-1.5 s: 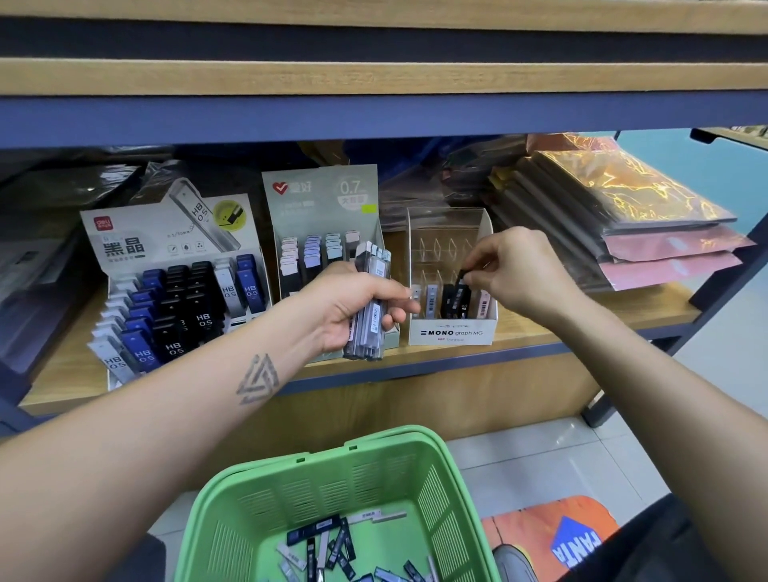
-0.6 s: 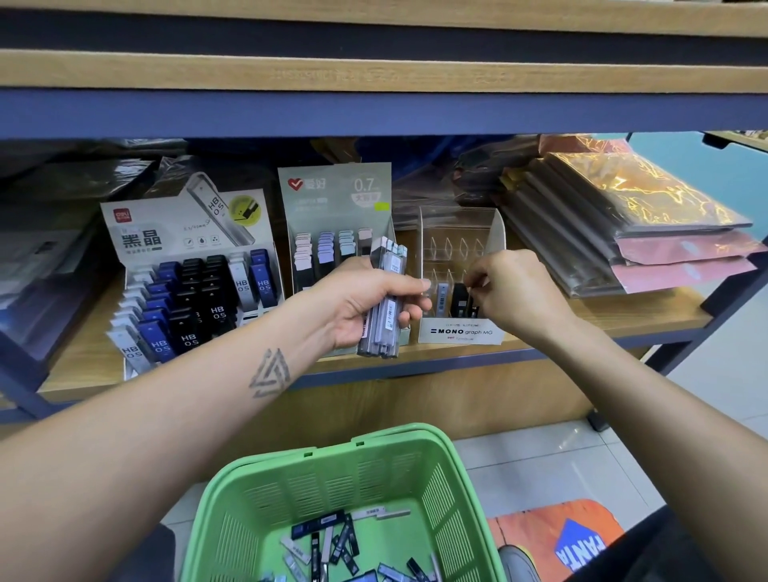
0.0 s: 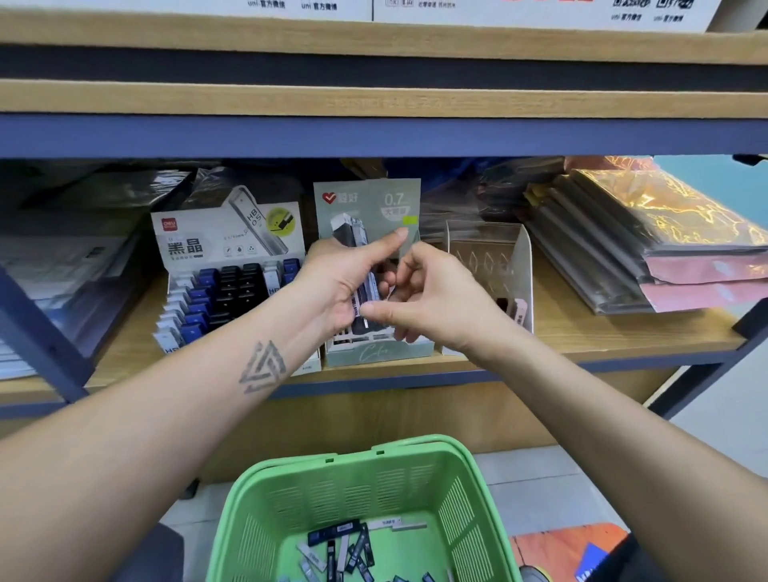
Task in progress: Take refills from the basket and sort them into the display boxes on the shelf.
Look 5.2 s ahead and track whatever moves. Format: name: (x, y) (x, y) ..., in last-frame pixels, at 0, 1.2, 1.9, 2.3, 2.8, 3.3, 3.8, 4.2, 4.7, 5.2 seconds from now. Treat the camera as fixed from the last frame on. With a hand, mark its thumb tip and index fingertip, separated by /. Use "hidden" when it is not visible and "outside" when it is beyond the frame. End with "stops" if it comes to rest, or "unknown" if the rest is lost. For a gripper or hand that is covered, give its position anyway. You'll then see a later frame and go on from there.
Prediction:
bunch of lead refill cases: (360, 276) (172, 263) (174, 267) (173, 268) (202, 298) (235, 297) (289, 259) (317, 256) stops
white HB refill case: hidden (270, 272) (266, 295) (271, 298) hidden hidden hidden hidden hidden hidden
long refill tube with pale blue cap: hidden hidden hidden hidden hidden (271, 299) (393, 271) (378, 274) (394, 277) (383, 281)
left hand: (407, 233)/(387, 252) (211, 242)/(208, 245) (200, 240)/(208, 247) (202, 242)/(210, 250) (245, 275)/(257, 282) (281, 281)/(300, 289) (323, 251)/(323, 249) (347, 247)/(346, 243) stops
right hand: (365, 308)/(400, 289) (261, 255)/(251, 244) (271, 273)/(267, 271) (287, 274)/(269, 279) (231, 247)/(232, 256) (303, 259)/(298, 245) (404, 234)/(402, 224) (386, 246)/(387, 236) (393, 241)/(384, 227) (383, 251)/(404, 247)

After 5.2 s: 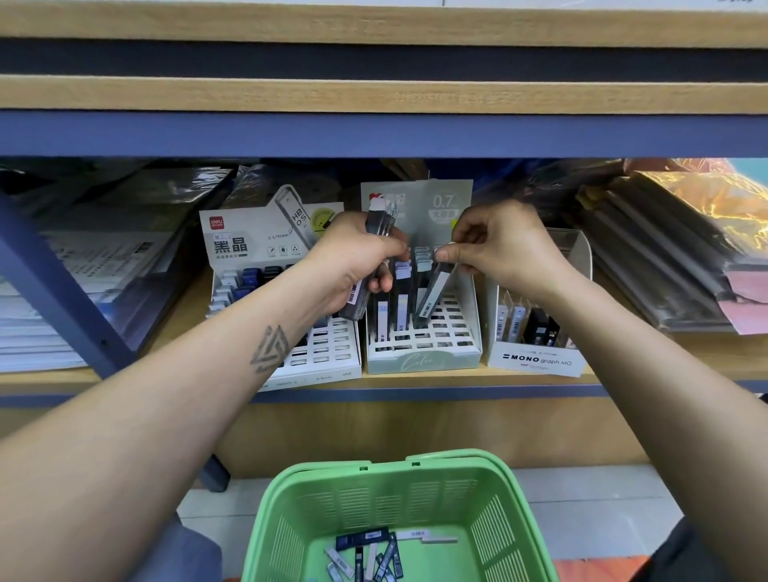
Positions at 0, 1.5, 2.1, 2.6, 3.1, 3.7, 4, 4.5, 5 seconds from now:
bunch of lead refill cases: (366, 262) (378, 273) (368, 285) (355, 272) (351, 264) stops
long refill tube with pale blue cap: hidden hidden (402, 291) (434, 301) (436, 297) (433, 300) (428, 299) (433, 304) (424, 305)
left hand: (399, 251)/(400, 249) (420, 271)/(421, 263) (410, 284)/(418, 284) (390, 260)/(400, 265) (386, 260)/(388, 254) (391, 254)/(392, 249) stops
right hand: (433, 256)/(456, 253) (426, 231)/(416, 228) (430, 259)/(429, 241) (441, 251)/(455, 254) (440, 252)/(442, 251) (435, 263)/(438, 259) (427, 262)/(432, 257) (431, 274)/(438, 269) (422, 276)/(415, 268)

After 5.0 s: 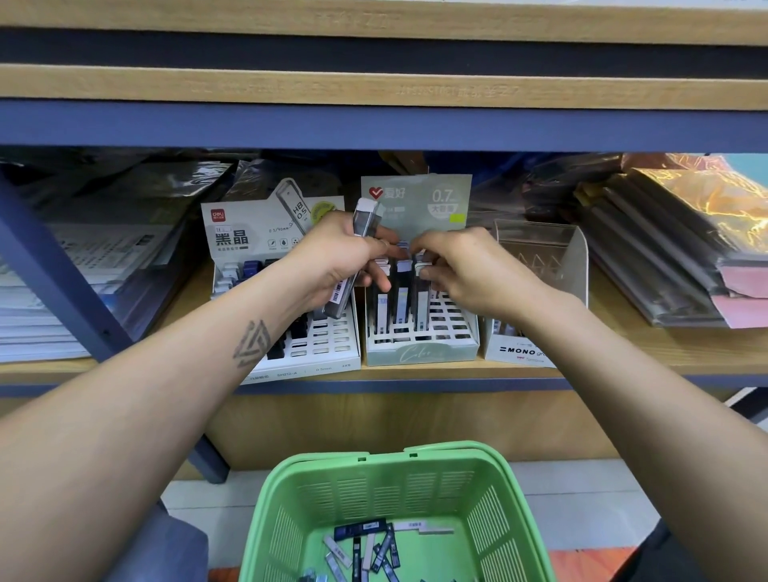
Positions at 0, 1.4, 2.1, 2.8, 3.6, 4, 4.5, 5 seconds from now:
long refill tube with pale blue cap: hidden (418, 286) (436, 295) (426, 311) stops
long refill tube with pale pink cap: hidden (348, 262) (387, 252) (389, 253) (412, 240) (407, 237) (398, 249) (471, 264)
left hand: (391, 249)/(393, 243) (393, 253)/(398, 253) (389, 266)/(389, 271) (388, 269)/(383, 276) (381, 255)/(389, 257) (368, 261)/(375, 255) (367, 279)/(374, 275) (397, 245)/(408, 233)
right hand: (421, 269)/(414, 261) (436, 246)/(442, 238) (453, 262)/(455, 255) (426, 280)/(425, 277) (453, 215)/(452, 199) (451, 225)/(445, 199) (437, 222)/(430, 202) (487, 226)/(488, 215)

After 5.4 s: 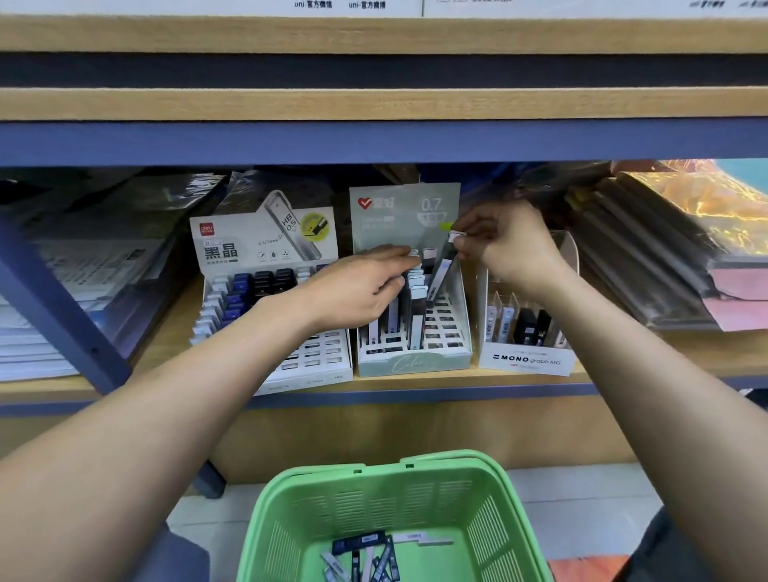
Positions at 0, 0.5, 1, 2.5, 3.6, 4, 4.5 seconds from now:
long refill tube with pale pink cap: (442, 269) (435, 282) stops
left hand: (402, 275)/(419, 251) (401, 275)/(418, 253) (401, 274)/(418, 252) (316, 560)/(333, 552) outside outside outside
right hand: (456, 243)/(455, 233) (443, 256)/(438, 250) (444, 256)/(431, 252) (411, 577)/(393, 573) outside outside outside

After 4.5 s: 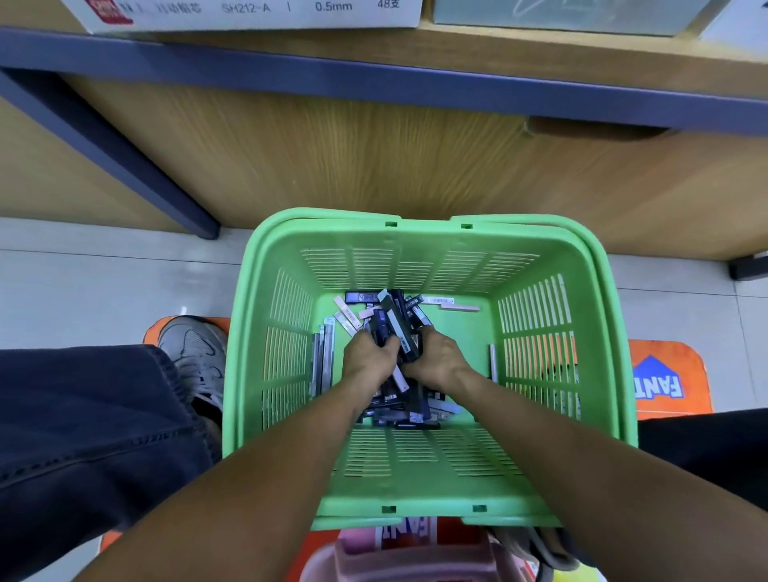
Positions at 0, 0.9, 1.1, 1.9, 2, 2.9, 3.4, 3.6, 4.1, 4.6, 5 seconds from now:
bunch of assorted refill cases: (395, 336) (384, 334) (383, 331) (384, 334) (384, 326) (394, 301) outside outside outside outside outside
long dark refill tube: hidden (402, 390) (410, 387) (440, 350) stops
blue HB refill case: hidden hidden hidden (443, 322) (446, 314) (507, 263) outside outside outside outside outside
left hand: (391, 334)/(382, 346) (405, 346)/(378, 338) (399, 347)/(377, 334) (411, 356)/(395, 333) (411, 351)/(400, 330) (434, 312)/(427, 293) (545, 13)/outside outside outside outside outside
right hand: (403, 366)/(414, 343) (418, 376)/(405, 360) (429, 357)/(414, 346) (424, 316)/(418, 305) (431, 316)/(421, 293) (493, 267)/(467, 238) (698, 58)/(659, 4) outside unknown

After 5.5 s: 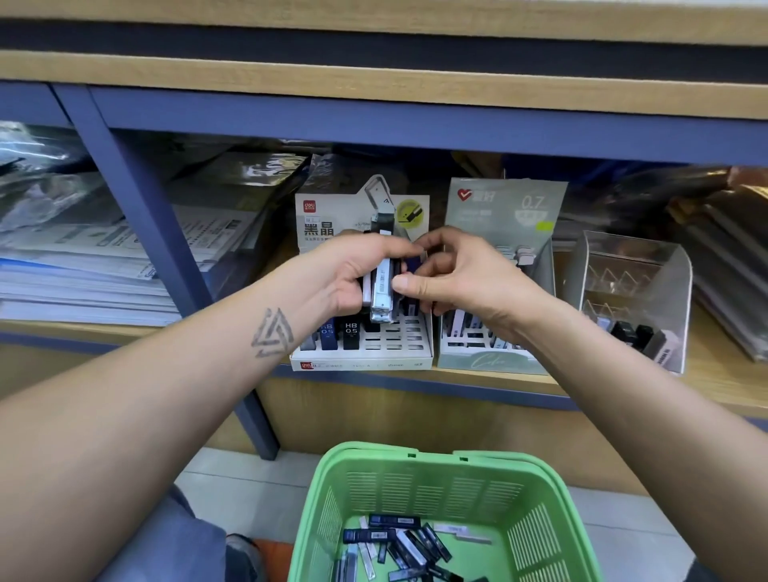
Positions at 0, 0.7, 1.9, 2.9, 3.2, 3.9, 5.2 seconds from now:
bunch of assorted refill cases: (382, 266) (384, 261) (523, 270) (576, 300) (574, 300) (565, 299) (399, 252)
small dark refill case: (410, 266) (418, 271) (625, 285) (651, 341) (646, 342) hidden hidden
white HB refill case: hidden hidden hidden hidden hidden (586, 324) (484, 262)
left hand: (423, 256)/(423, 260) (421, 237)/(400, 242) (565, 273)/(564, 273) (618, 309)/(612, 309) (616, 308)/(610, 309) (602, 299)/(610, 301) (435, 245)/(436, 255)
right hand: (395, 285)/(411, 255) (432, 285)/(424, 275) (631, 277)/(628, 259) (653, 331)/(646, 323) (650, 331)/(643, 323) (614, 282)/(604, 272) (474, 257)/(482, 227)

